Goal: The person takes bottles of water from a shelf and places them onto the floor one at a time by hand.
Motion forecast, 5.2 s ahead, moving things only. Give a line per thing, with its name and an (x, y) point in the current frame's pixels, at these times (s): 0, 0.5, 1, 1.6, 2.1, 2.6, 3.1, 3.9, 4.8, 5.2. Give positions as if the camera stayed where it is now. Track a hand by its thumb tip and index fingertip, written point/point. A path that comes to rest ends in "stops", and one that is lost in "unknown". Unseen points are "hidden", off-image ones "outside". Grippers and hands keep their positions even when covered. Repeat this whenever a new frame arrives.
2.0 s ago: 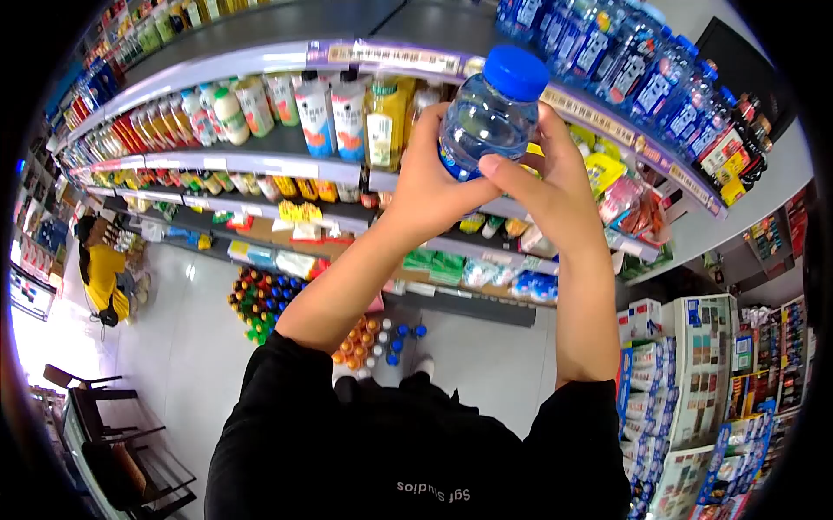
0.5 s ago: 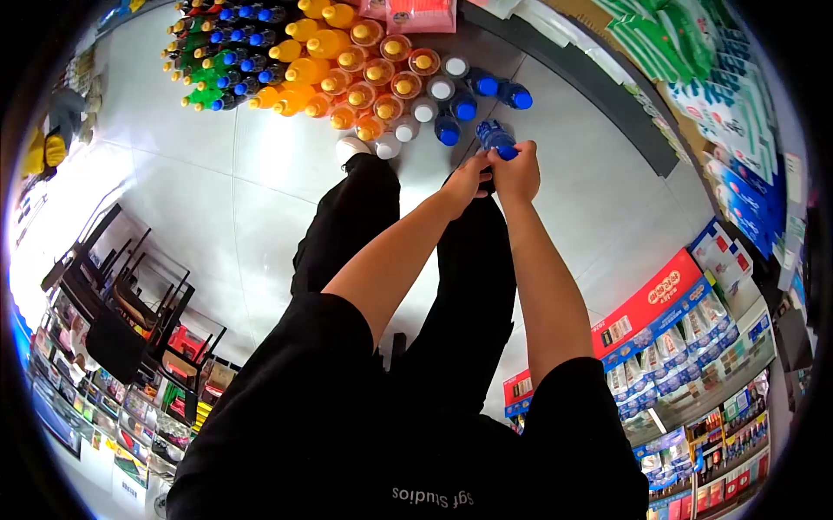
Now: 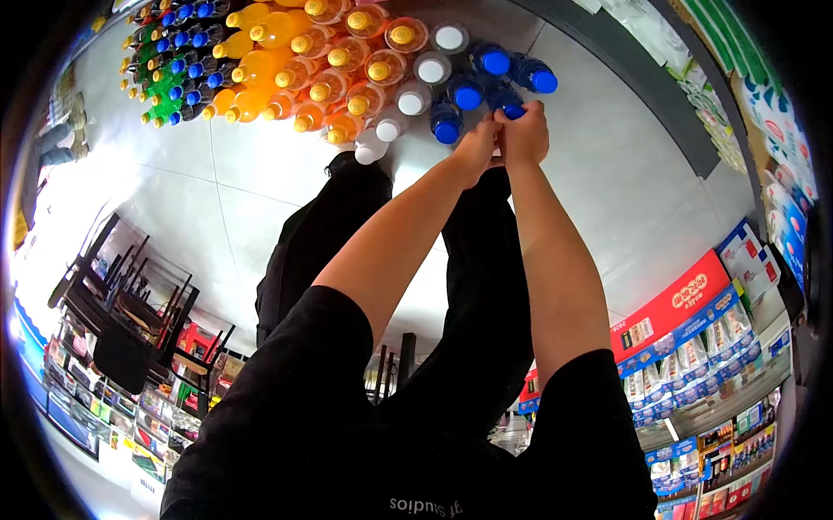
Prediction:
left hand: (501, 117)/(512, 121) (503, 115)/(514, 118) (450, 105)/(461, 91) unknown
right hand: (497, 113)/(525, 108) (503, 115)/(528, 106) (599, 162)/(578, 133) unknown

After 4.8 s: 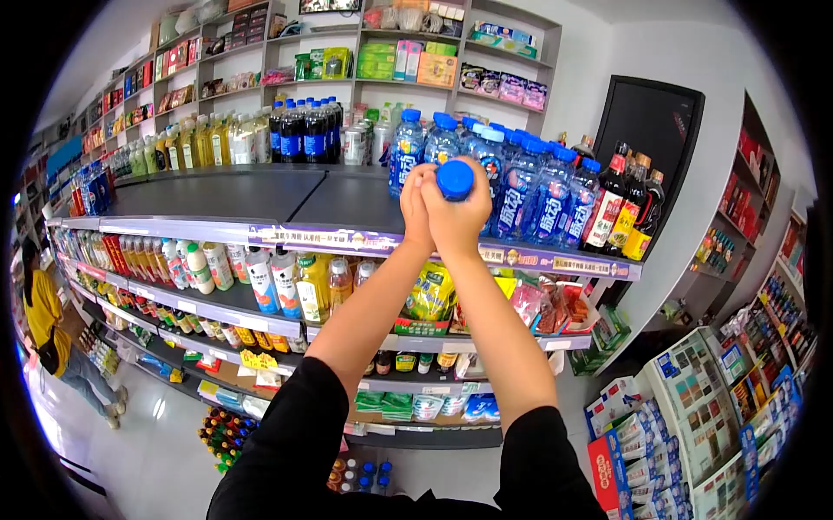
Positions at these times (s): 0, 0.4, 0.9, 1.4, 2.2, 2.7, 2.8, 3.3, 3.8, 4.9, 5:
blue-capped water bottle: (453, 185) (439, 257) (374, 406) (354, 496) (384, 500) (384, 489) (376, 493) stops
left hand: (423, 177)/(438, 174) (386, 245)/(414, 232) (335, 387)/(354, 383) (344, 485)/(355, 485) (377, 502)/(381, 503) (381, 497)/(386, 497) (373, 500)/(378, 500) (369, 494)/(373, 497) (354, 452)/(357, 444) (232, 302)/(252, 252) (251, 290)/(261, 242)
right hand: (431, 175)/(455, 164) (395, 257)/(427, 232) (342, 412)/(351, 386) (344, 499)/(352, 485) (383, 506)/(392, 500) (384, 495)/(392, 490) (375, 500)/(383, 495) (385, 506)/(395, 499) (391, 442)/(398, 435) (299, 319)/(322, 272) (309, 305)/(331, 260)

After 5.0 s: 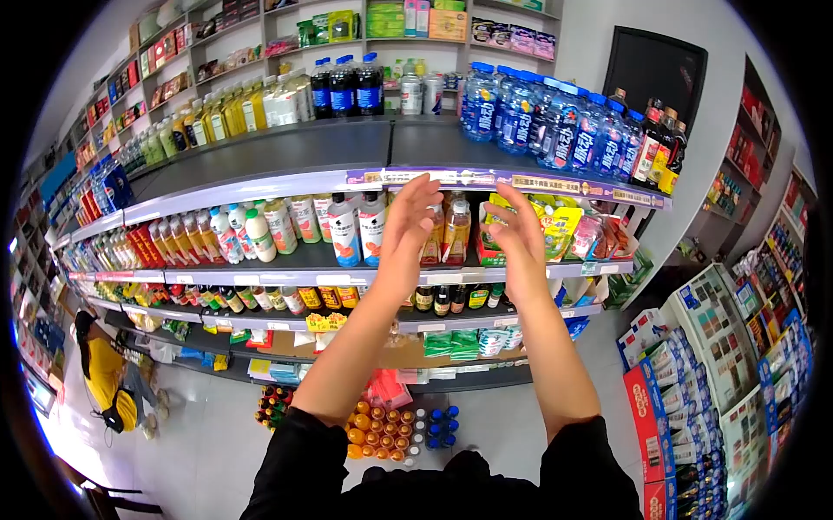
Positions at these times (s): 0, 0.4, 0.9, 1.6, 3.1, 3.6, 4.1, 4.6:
blue-capped water bottle: (517, 114) (517, 114) (515, 119) (508, 117) (446, 452) (436, 456) (439, 449) (431, 452)
left hand: (430, 222)/(427, 176) (458, 151)/(453, 126) (520, 105)/(494, 92) (534, 114)/(500, 94) (455, 469)/(442, 449) (433, 470)/(435, 468) (438, 461)/(443, 463) (431, 464)/(435, 463)
right hand: (495, 227)/(499, 189) (527, 139)/(537, 114) (516, 80)/(514, 72) (510, 86)/(515, 78) (446, 459)/(452, 447) (436, 465)/(445, 457) (443, 462)/(448, 454) (436, 468)/(437, 458)

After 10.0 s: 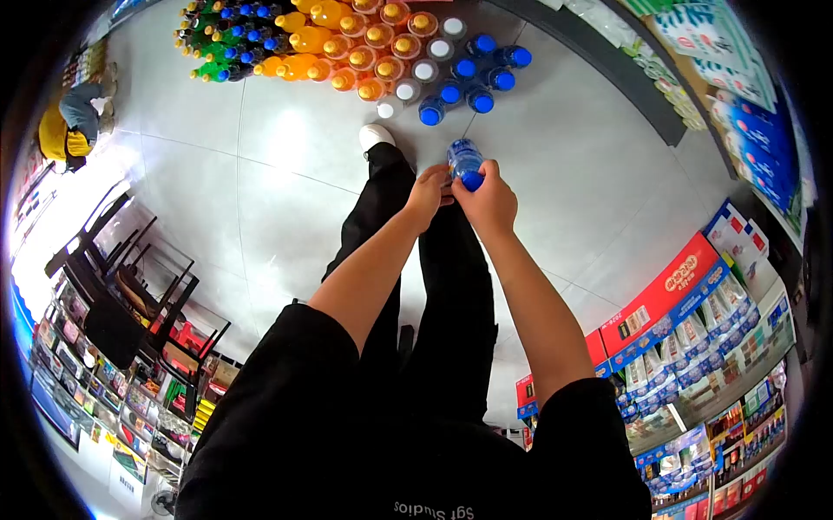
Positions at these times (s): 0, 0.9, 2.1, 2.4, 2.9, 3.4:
blue-capped water bottle: (466, 164) (460, 114) (461, 229) stops
left hand: (443, 168)/(451, 163) (450, 126)/(457, 128) unknown
right hand: (458, 181)/(481, 173) (453, 127)/(471, 118) unknown

